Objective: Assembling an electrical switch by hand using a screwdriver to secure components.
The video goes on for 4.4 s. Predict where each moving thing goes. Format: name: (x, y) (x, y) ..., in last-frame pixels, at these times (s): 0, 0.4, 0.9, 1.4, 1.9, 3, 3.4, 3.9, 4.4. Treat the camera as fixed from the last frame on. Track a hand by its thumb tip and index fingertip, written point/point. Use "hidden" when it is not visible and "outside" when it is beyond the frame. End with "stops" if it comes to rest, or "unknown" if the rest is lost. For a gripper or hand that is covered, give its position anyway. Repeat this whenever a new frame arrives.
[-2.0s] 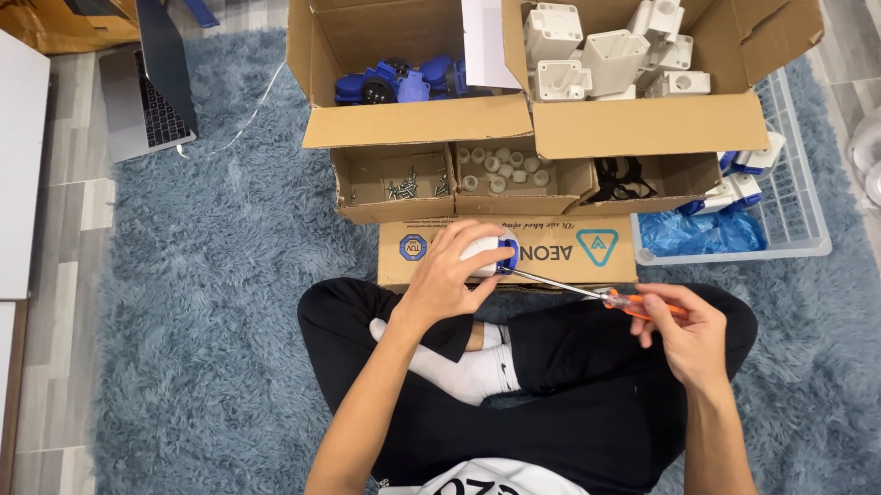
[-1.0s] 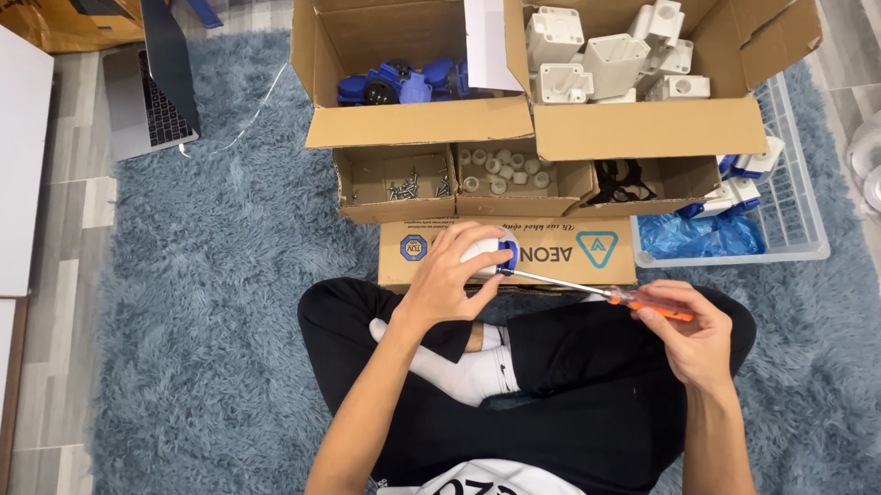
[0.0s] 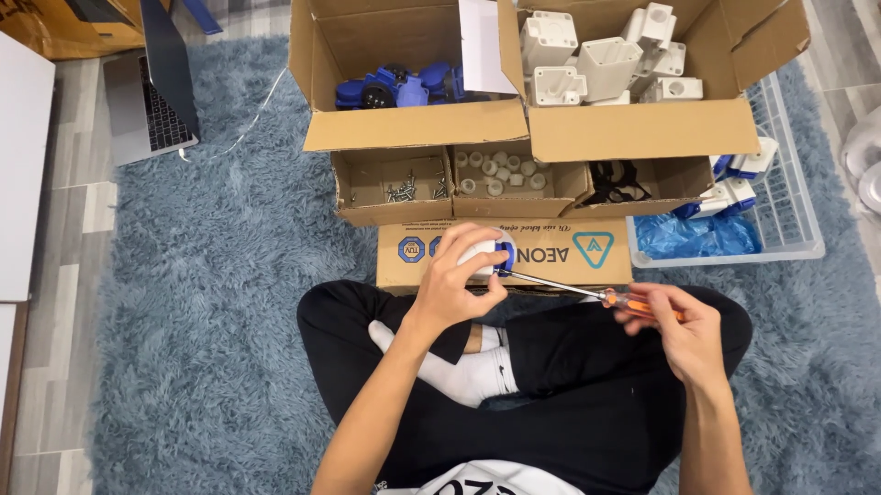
orange-handled screwdriver: (600, 296) (602, 294) (603, 293) (603, 291) (605, 290) (639, 274) (635, 283) (629, 283) (622, 283)
small metal screw: hidden hidden hidden hidden (504, 271) (419, 196) hidden hidden hidden
left hand: (492, 270)/(504, 260) (490, 271)/(505, 261) (490, 272)/(505, 262) (492, 272)/(506, 263) (493, 271)/(504, 262) (420, 198)/(412, 201) (486, 270)/(466, 240) (500, 289)/(485, 239) (498, 284)/(488, 259)
right hand: (651, 290)/(629, 289) (641, 318)/(649, 294) (645, 296)/(641, 288) (643, 302)/(641, 281) (644, 310)/(647, 296) (676, 310)/(687, 290) (693, 295)/(693, 287) stops

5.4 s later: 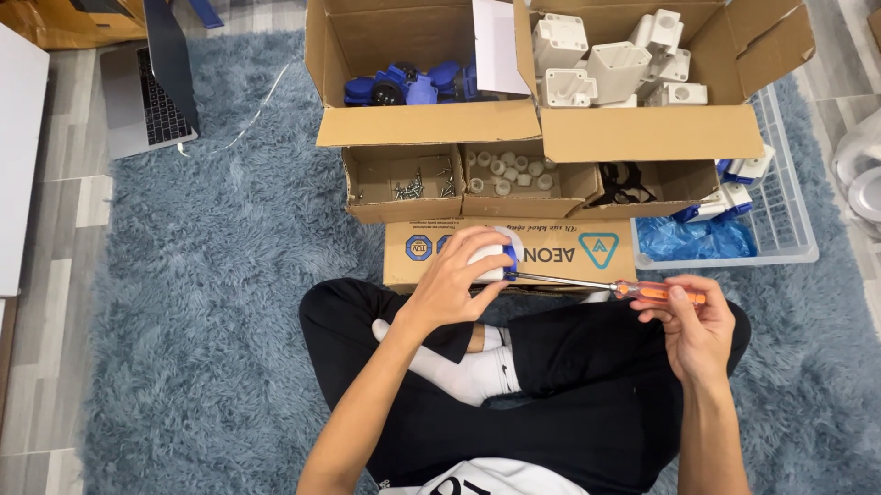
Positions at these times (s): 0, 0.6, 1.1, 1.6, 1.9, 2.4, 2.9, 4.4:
right hand: (674, 290)/(670, 285) (672, 286)/(667, 284) (652, 298)/(656, 288) (664, 285)/(635, 286) (649, 299)/(644, 290) (654, 281)/(634, 288) (642, 308)/(653, 281) (661, 279)/(641, 284)

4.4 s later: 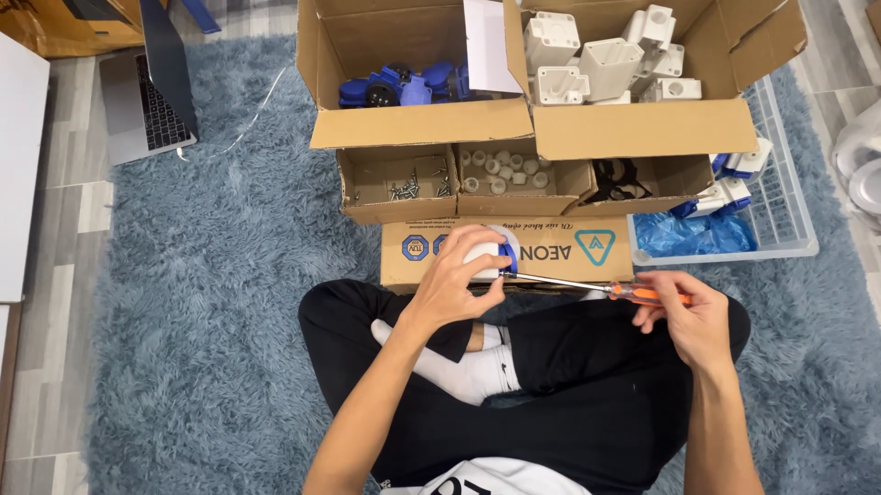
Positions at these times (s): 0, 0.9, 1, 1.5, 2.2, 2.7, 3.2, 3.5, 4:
orange-handled screwdriver: (603, 287) (604, 286) (603, 285) (605, 287) (615, 286) (624, 274) (623, 263) (613, 253) (602, 252)
small metal screw: hidden (502, 275) (502, 275) (503, 275) (516, 267) (464, 213) (452, 190) hidden hidden
left hand: (499, 277)/(506, 266) (498, 275)/(505, 265) (497, 275)/(506, 266) (498, 274)/(506, 266) (517, 268)/(513, 265) (460, 216)/(463, 211) (445, 197)/(453, 193) (514, 282)/(521, 232) (532, 285)/(540, 233)
right hand: (658, 275)/(639, 281) (645, 294)/(646, 286) (643, 302)/(650, 285) (646, 298)/(646, 286) (649, 310)/(657, 302) (647, 296)/(657, 290) (638, 280)/(657, 272) (629, 267)/(641, 260) (616, 275)/(650, 248)

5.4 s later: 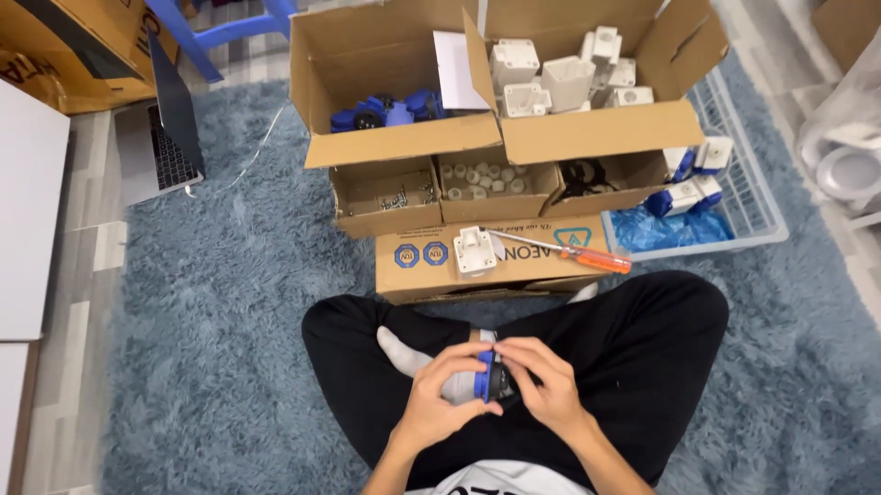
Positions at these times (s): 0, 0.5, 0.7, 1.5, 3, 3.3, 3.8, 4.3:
orange-handled screwdriver: (562, 249) (562, 249) (562, 249) (550, 244) (532, 352) (532, 355) (524, 354) (527, 344)
blue socket cover with black insert: (493, 378) (427, 349) (393, 344) (427, 358) (450, 338) (450, 338) (424, 326) (432, 332)
left hand: (504, 408)/(486, 369) (446, 366)/(414, 347) (411, 363)/(384, 338) (404, 355)/(429, 338) (434, 315)/(455, 327) (435, 314)/(456, 328) (403, 302)/(427, 309) (413, 303)/(436, 322)
right hand: (509, 360)/(498, 349) (539, 327)/(524, 327) (603, 272)/(594, 273) (549, 252)/(540, 241) (535, 356)/(500, 346) (537, 358)/(494, 347) (521, 353)/(483, 339) (513, 331)/(470, 339)

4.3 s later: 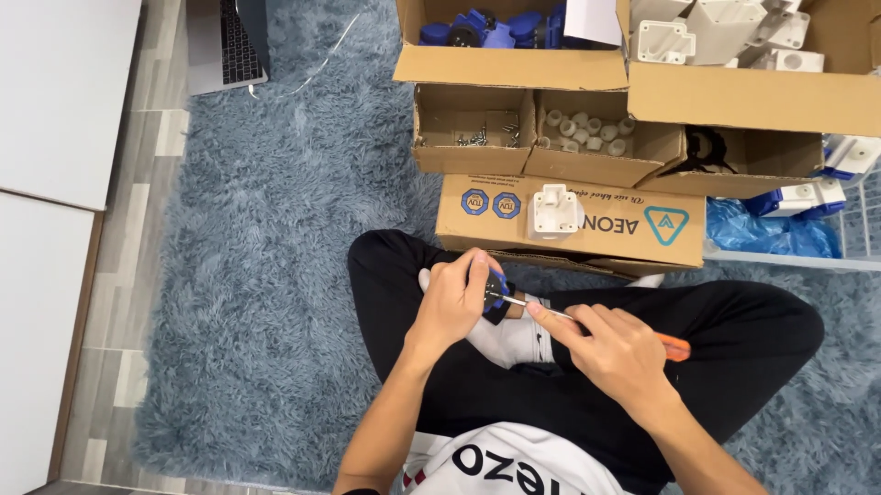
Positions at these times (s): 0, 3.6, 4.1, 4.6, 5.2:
orange-handled screwdriver: (595, 325) hidden hidden (578, 332) (563, 354)
blue socket cover with black insert: (491, 289) (440, 293) (439, 293) (452, 320) (521, 326)
left hand: (481, 255)/(499, 280) (441, 278)/(451, 277) (445, 283)/(451, 280) (467, 337)/(461, 300) (503, 317)/(537, 299)

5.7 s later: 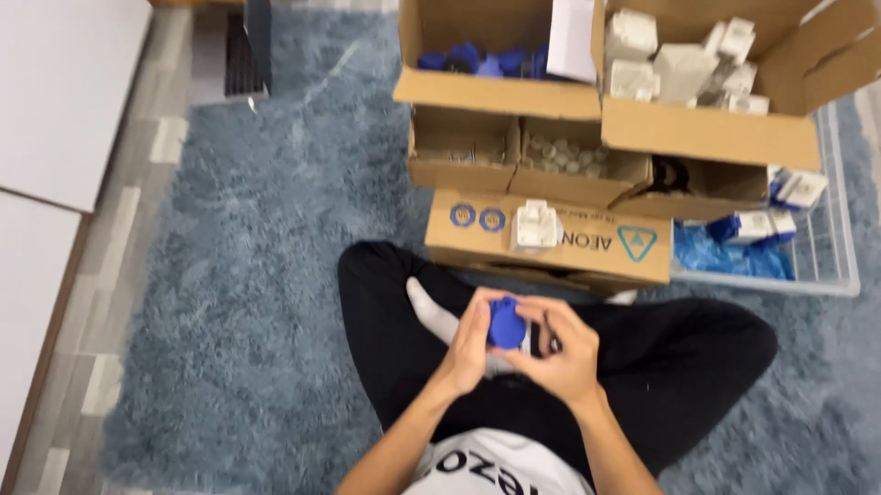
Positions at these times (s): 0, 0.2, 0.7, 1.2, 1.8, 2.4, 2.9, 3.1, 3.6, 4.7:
orange-handled screwdriver: (548, 336) (566, 317) (570, 317) (555, 355) (569, 334) (564, 337) (582, 335) (593, 328) (533, 325) (514, 330)
blue socket cover with black insert: (505, 323) (503, 319) (504, 324) (505, 327) (502, 319) (517, 325) (523, 309) (518, 276) (507, 51) hidden
left hand: (478, 301)/(511, 302) (477, 292)/(517, 299) (488, 291)/(524, 302) (492, 322)/(520, 296) (505, 334)/(508, 289) (518, 346)/(526, 299) (523, 322)/(528, 289) (519, 299)/(506, 261) (504, 8)/(522, 10) (553, 56)/(558, 43)
right hand: (502, 342)/(519, 309) (539, 314)/(533, 301) (559, 317)/(534, 295) (495, 358)/(532, 308) (529, 326)/(530, 299) (546, 326)/(534, 296) (539, 333)/(540, 305) (559, 328)/(561, 290) (502, 330)/(506, 314) (507, 336)/(492, 332)

